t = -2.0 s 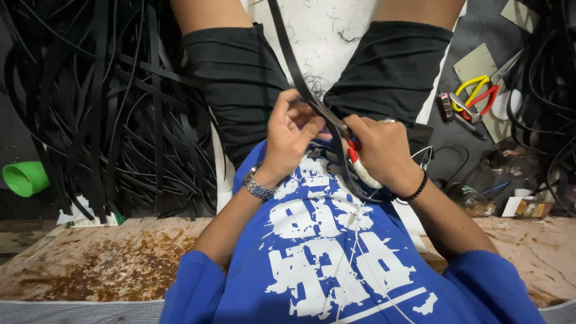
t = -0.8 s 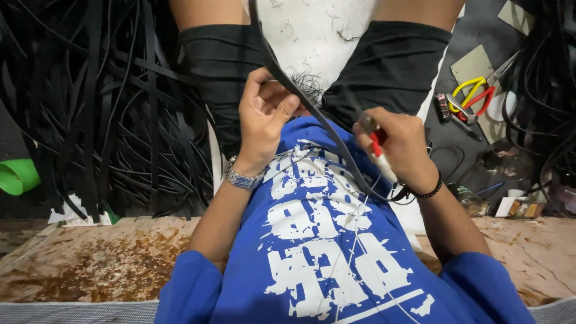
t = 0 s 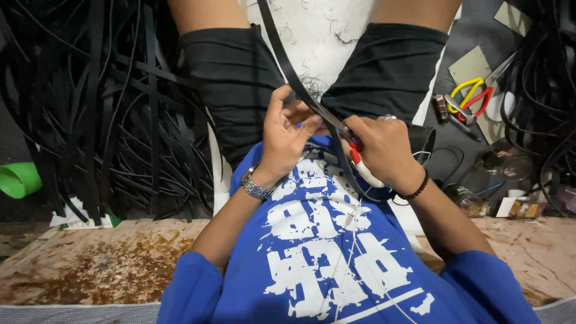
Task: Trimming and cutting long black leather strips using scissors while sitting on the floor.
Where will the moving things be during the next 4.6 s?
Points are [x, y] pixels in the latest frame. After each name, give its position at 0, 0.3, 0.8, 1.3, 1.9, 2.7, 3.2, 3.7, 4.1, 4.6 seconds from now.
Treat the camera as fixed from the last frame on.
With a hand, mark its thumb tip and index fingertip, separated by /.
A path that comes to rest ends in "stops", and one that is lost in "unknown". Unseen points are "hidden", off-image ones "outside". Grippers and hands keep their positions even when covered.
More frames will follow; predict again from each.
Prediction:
long black leather strip: [311, 103] [316, 109] [322, 104] [318, 104] [321, 106] [330, 112] [327, 117] [334, 127] [334, 124] [335, 135]
scissors with red and white handles: [352, 148] [353, 144] [363, 136] [368, 141] [355, 143] [365, 139] [362, 145] [355, 142] [361, 136] [370, 141]
left hand: [315, 118]/[297, 88] [318, 118]/[299, 86] [326, 116]/[307, 83] [298, 94]/[283, 72] [318, 111]/[301, 85] [312, 100]/[303, 71] [302, 94]/[282, 64] [320, 113]/[302, 81] [324, 117]/[308, 82] [300, 94]/[293, 69]
right hand: [337, 139]/[351, 134] [344, 136]/[352, 134] [342, 135]/[348, 131] [356, 137]/[362, 130] [345, 136]/[355, 130] [347, 135]/[351, 136] [349, 144]/[355, 130] [344, 135]/[356, 130] [349, 128]/[353, 127] [347, 143]/[348, 144]

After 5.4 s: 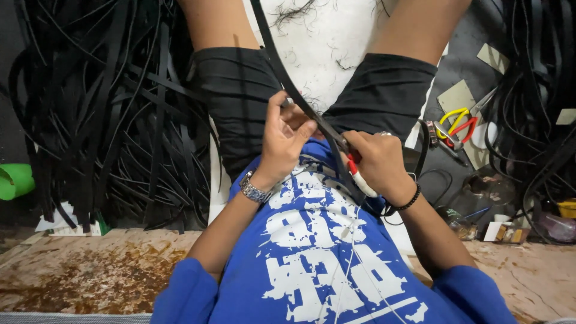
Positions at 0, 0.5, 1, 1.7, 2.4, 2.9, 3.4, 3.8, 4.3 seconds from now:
long black leather strip: [328, 135] [332, 140] [334, 145] [329, 138] [341, 154] [342, 158] [336, 136] [341, 159] [343, 164]
scissors with red and white handles: [349, 159] [347, 156] [362, 151] [353, 160] [351, 154] [349, 152] [360, 152] [364, 152] [351, 156]
left hand: [314, 122]/[296, 91] [322, 131]/[308, 97] [323, 136]/[310, 101] [304, 108]/[285, 80] [329, 133]/[317, 101] [332, 139]/[324, 107] [328, 130]/[322, 101] [292, 96]/[275, 63] [316, 116]/[300, 84]

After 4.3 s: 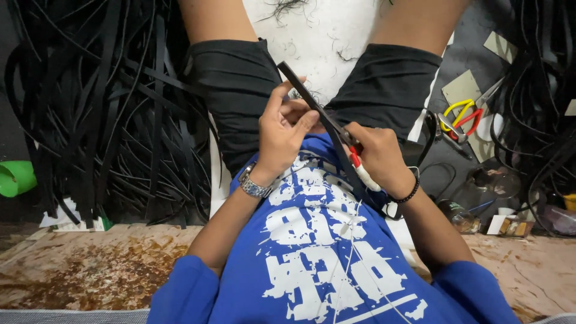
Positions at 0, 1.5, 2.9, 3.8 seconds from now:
long black leather strip: [344, 160] [347, 158] [345, 164] [332, 132]
scissors with red and white handles: [353, 151] [369, 146] [349, 148] [359, 151]
left hand: [316, 111]/[299, 78] [294, 100]/[276, 72] [321, 121]/[311, 93] [310, 109]/[295, 84]

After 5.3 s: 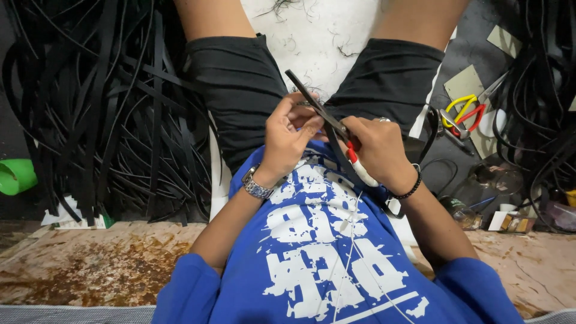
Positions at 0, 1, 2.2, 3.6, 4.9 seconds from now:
long black leather strip: [339, 153] [356, 147] [348, 110] [346, 141] [322, 108]
scissors with red and white handles: [350, 148] [391, 103] [398, 102] [393, 101] [351, 153]
left hand: [319, 117]/[314, 95] [312, 110]/[310, 110] [324, 122]/[327, 127] [310, 114]/[293, 84] [307, 123]/[278, 83]
right hand: [335, 137]/[349, 136] [383, 119]/[395, 90] [335, 150]/[322, 152] [389, 124]/[406, 103] [328, 156]/[340, 142]

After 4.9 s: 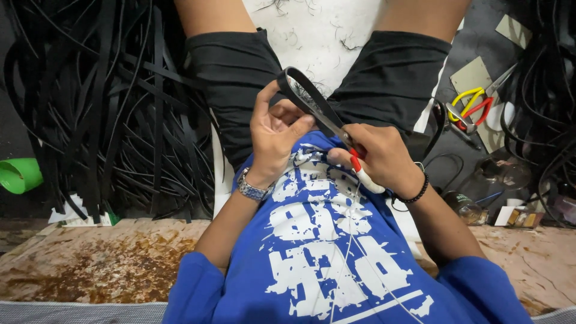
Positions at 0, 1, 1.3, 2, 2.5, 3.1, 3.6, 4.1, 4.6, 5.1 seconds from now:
long black leather strip: [324, 104] [333, 99] [331, 102] [327, 120] [314, 107] [323, 103] [314, 98] stops
scissors with red and white handles: [352, 150] [354, 147] [356, 146] [366, 147] [365, 143] [385, 135] [360, 150] [364, 151] [354, 154] [354, 151]
left hand: [309, 119]/[279, 79] [320, 128]/[292, 83] [321, 126]/[293, 81] [306, 94]/[300, 65] [292, 88]/[255, 26] [304, 110]/[263, 48] [307, 109]/[256, 55] [308, 111]/[256, 56] [313, 115]/[259, 64] [318, 121]/[271, 68]
right hand: [330, 153]/[342, 139] [330, 150]/[346, 136] [332, 151]/[343, 135] [344, 145]/[350, 148] [343, 146]/[347, 146] [357, 132]/[359, 133] [343, 155]/[348, 141] [343, 151]/[348, 137] [342, 149]/[350, 147] [340, 147]/[351, 144]

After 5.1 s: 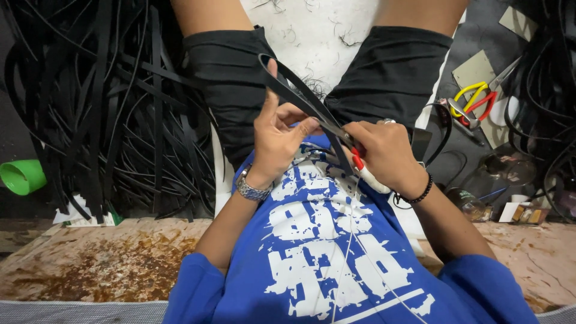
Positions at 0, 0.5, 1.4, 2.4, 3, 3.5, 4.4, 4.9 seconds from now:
long black leather strip: [311, 98] [315, 97] [313, 97] [318, 93] [319, 98] [319, 103] [325, 102] [325, 101]
scissors with red and white handles: [353, 149] [352, 149] [380, 132] [350, 146] [362, 141] [370, 147] [354, 148] [353, 149]
left hand: [317, 119]/[268, 67] [326, 131]/[283, 72] [297, 102]/[281, 66] [325, 124]/[301, 80] [327, 125]/[311, 82] [308, 106]/[300, 85] [325, 121]/[312, 93] [323, 122]/[310, 92]
right hand: [340, 145]/[351, 142] [339, 141]/[355, 143] [352, 132]/[351, 140] [338, 136]/[352, 138] [340, 134]/[348, 139] [351, 144]/[360, 134] [343, 138]/[355, 140] [345, 139]/[354, 143]

